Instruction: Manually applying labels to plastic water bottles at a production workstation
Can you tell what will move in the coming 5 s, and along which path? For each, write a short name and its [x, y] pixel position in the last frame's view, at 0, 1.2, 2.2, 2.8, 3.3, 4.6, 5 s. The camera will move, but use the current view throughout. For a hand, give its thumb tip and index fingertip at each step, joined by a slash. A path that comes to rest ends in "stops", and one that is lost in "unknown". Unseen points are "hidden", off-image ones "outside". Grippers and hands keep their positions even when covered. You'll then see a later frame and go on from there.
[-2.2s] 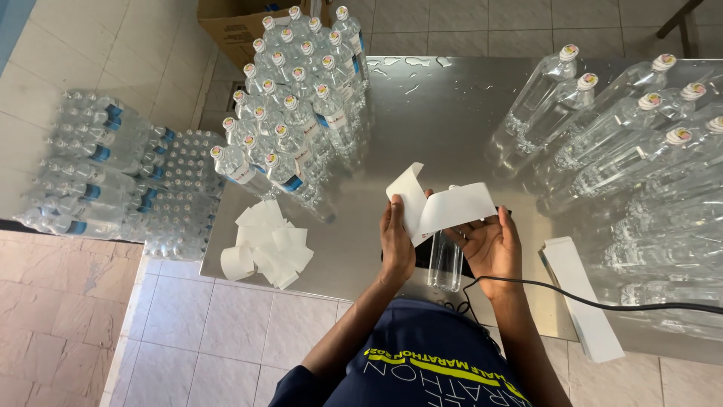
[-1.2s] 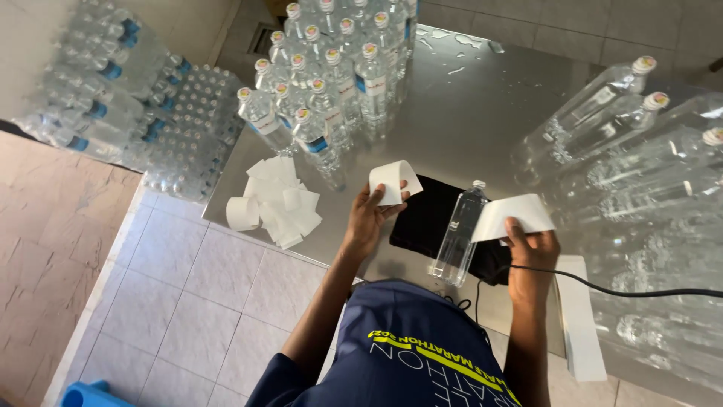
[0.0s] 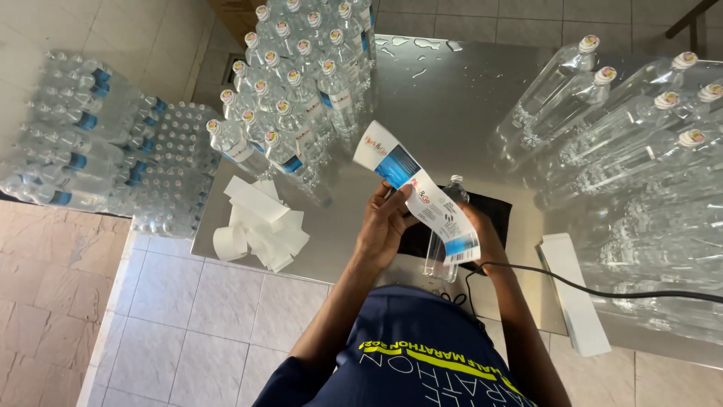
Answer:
clear plastic water bottle: [446, 234] [446, 234] [446, 234] [445, 236] [447, 213] [484, 238] [489, 210]
white and blue printed label: [418, 192] [456, 208] [457, 206] [451, 209] [447, 185] [479, 238] [476, 216]
left hand: [409, 188]/[406, 183] [445, 196]/[430, 196] [444, 196]/[431, 193] [450, 195]/[430, 211] [426, 171]/[437, 168] [481, 220]/[492, 201] [477, 263]/[451, 215]
right hand: [454, 206]/[448, 211] [478, 208]/[482, 214] [478, 208]/[482, 210] [471, 207]/[471, 215] [478, 179]/[486, 173] [425, 264]/[436, 244] [432, 246]/[451, 204]

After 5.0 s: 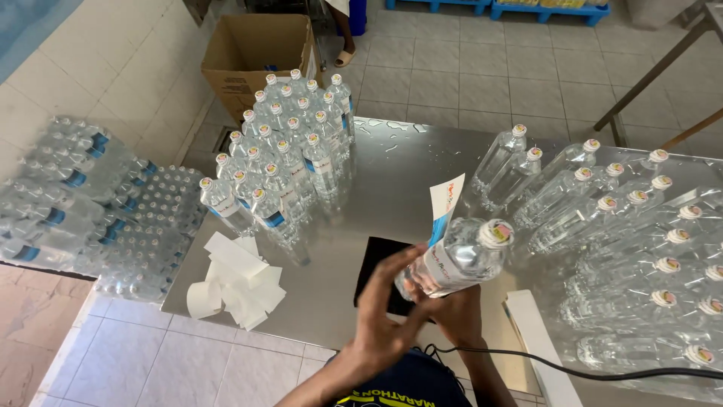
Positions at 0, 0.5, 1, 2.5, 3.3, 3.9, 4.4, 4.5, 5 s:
clear plastic water bottle: [452, 262] [427, 267] [444, 311] [344, 274] [314, 196] [311, 195] [310, 184] [308, 189] [295, 196]
white and blue printed label: [441, 267] [418, 213] [473, 264] hidden [310, 202] [309, 202] [313, 190] [310, 195] [295, 203]
left hand: [437, 299]/[414, 255] [453, 294]/[406, 226] [468, 356]/[448, 270] [363, 317]/[354, 241] [341, 212]/[307, 198] [306, 228]/[321, 217] [328, 209]/[303, 216] [329, 208]/[304, 220] [315, 220]/[295, 227]
right hand: [402, 294]/[419, 257] [388, 293]/[408, 248] [390, 321]/[413, 268] [352, 319]/[373, 252] [406, 305]/[418, 279] [418, 298]/[422, 281] [486, 238]/[509, 222] [502, 217]/[538, 201] [499, 198]/[548, 208]

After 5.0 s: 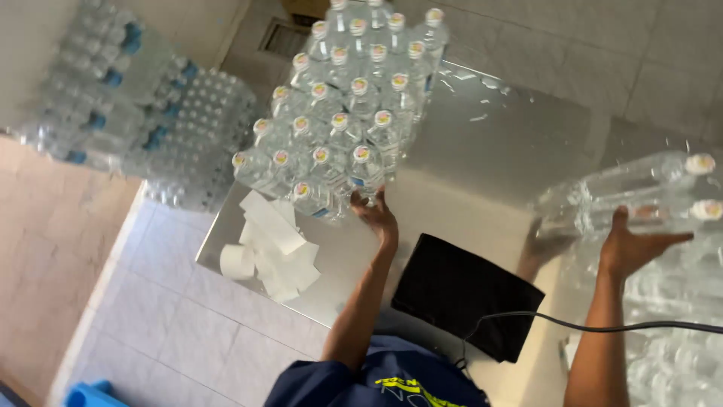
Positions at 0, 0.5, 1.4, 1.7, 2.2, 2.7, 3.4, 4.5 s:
clear plastic water bottle: [627, 217] [627, 239] [479, 307] stops
white and blue printed label: [365, 182] [379, 179] stops
white and blue printed label: hidden hidden hidden hidden hidden [591, 406] [532, 374] [496, 399]
left hand: [381, 189]/[357, 190] [381, 189]/[367, 191] [453, 302]/[455, 270] [448, 293]/[453, 268] [444, 291]/[449, 266] [442, 289]/[447, 263] [538, 344]/[553, 311] [483, 372]/[501, 363]
right hand: [625, 212]/[696, 248] [615, 227]/[692, 255] [471, 285]/[496, 286] [499, 297]/[521, 285] [502, 328]/[530, 313] [573, 380]/[576, 376] [534, 345]/[530, 321] [493, 393]/[491, 384]

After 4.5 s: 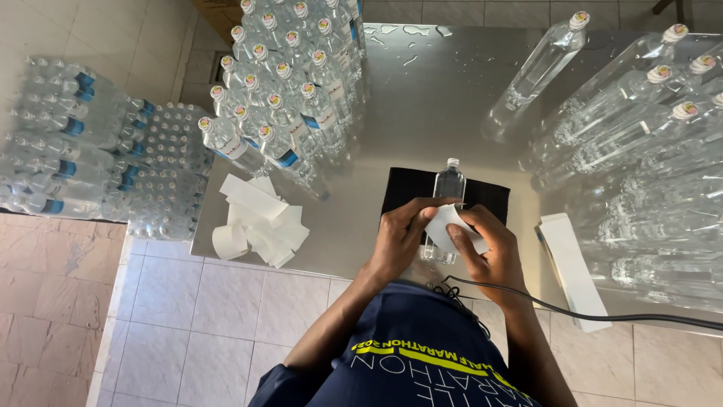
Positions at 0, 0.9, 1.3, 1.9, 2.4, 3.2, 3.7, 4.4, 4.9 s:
white and blue printed label: [454, 230] [441, 201] [420, 202] [477, 196] [488, 193] [495, 189] [474, 193] [460, 197] [489, 192]
white backing paper strip: hidden hidden hidden hidden [431, 181] [424, 179] [426, 185] [418, 176] [447, 176]
left hand: [435, 207]/[449, 200] [272, 222]/[271, 215] [295, 208]/[292, 198] [461, 216]/[456, 202] [403, 184]/[413, 187] [372, 182]/[392, 179] [423, 187]/[437, 204] [424, 182]/[436, 194] [452, 209]/[446, 227]
right hand: [450, 226]/[448, 223] [457, 202]/[468, 193] [468, 197]/[466, 198] [471, 212]/[467, 203] [508, 211]/[502, 205] [491, 197]/[489, 194] [481, 196]/[479, 191] [447, 208]/[449, 197] [459, 204]/[465, 197]

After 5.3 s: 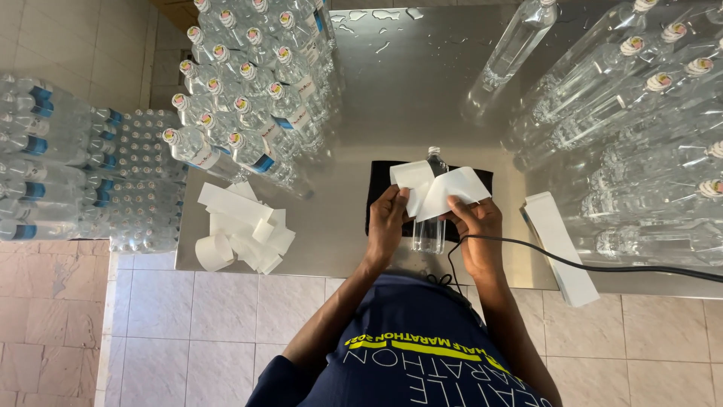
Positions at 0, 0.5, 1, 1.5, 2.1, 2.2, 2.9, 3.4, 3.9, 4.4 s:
white and blue printed label: [454, 190] [496, 178] [503, 172] [431, 134] [430, 184] [440, 196] [445, 185] [440, 196] [438, 185] [438, 182]
white backing paper strip: [411, 181] [303, 194] [235, 217] [256, 222] stops
left hand: [403, 189]/[415, 200] [290, 202]/[301, 195] [256, 233]/[260, 241] [394, 206]/[389, 171] [418, 197]/[432, 184] [421, 196]/[440, 192] [418, 203]/[411, 198] [419, 191]/[415, 193] [420, 180]/[412, 178] [422, 177]/[414, 177]
right hand: [451, 198]/[456, 192] [494, 191]/[515, 159] [499, 186]/[522, 166] [465, 189]/[438, 164] [460, 195]/[456, 175] [457, 186]/[445, 180] [454, 189]/[452, 192] [454, 195]/[456, 200] [453, 180]/[455, 185] [449, 183]/[452, 188]

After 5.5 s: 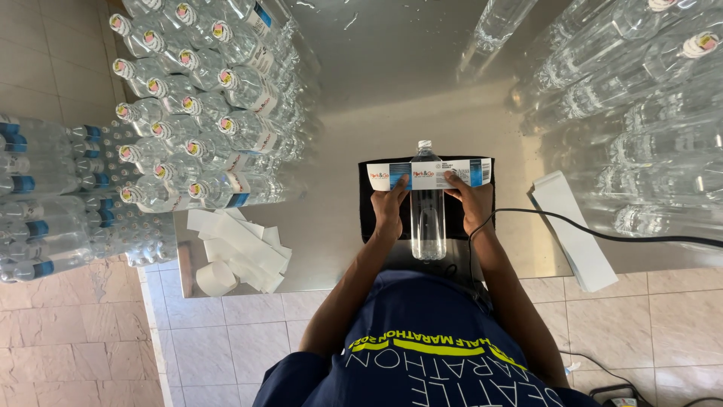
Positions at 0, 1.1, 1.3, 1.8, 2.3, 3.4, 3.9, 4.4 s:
clear plastic water bottle: [427, 203] [420, 213] [421, 220] [417, 225] [430, 254] [442, 270] [420, 384] outside
white and blue printed label: [429, 175] [411, 190] [414, 202] [416, 233] [430, 273] [411, 212] [454, 385] [435, 400]
left hand: [408, 175]/[403, 174] [387, 181]/[386, 198] [389, 186]/[385, 218] [389, 191]/[402, 197] [416, 245]/[412, 204] outside/[398, 304] outside outside
right hand: [444, 175]/[452, 172] [435, 176]/[441, 177] [447, 180]/[457, 165] [403, 288]/[445, 255] [393, 302]/[476, 233] [424, 269]/[477, 222] [442, 347]/[453, 319] [410, 357]/[415, 341]

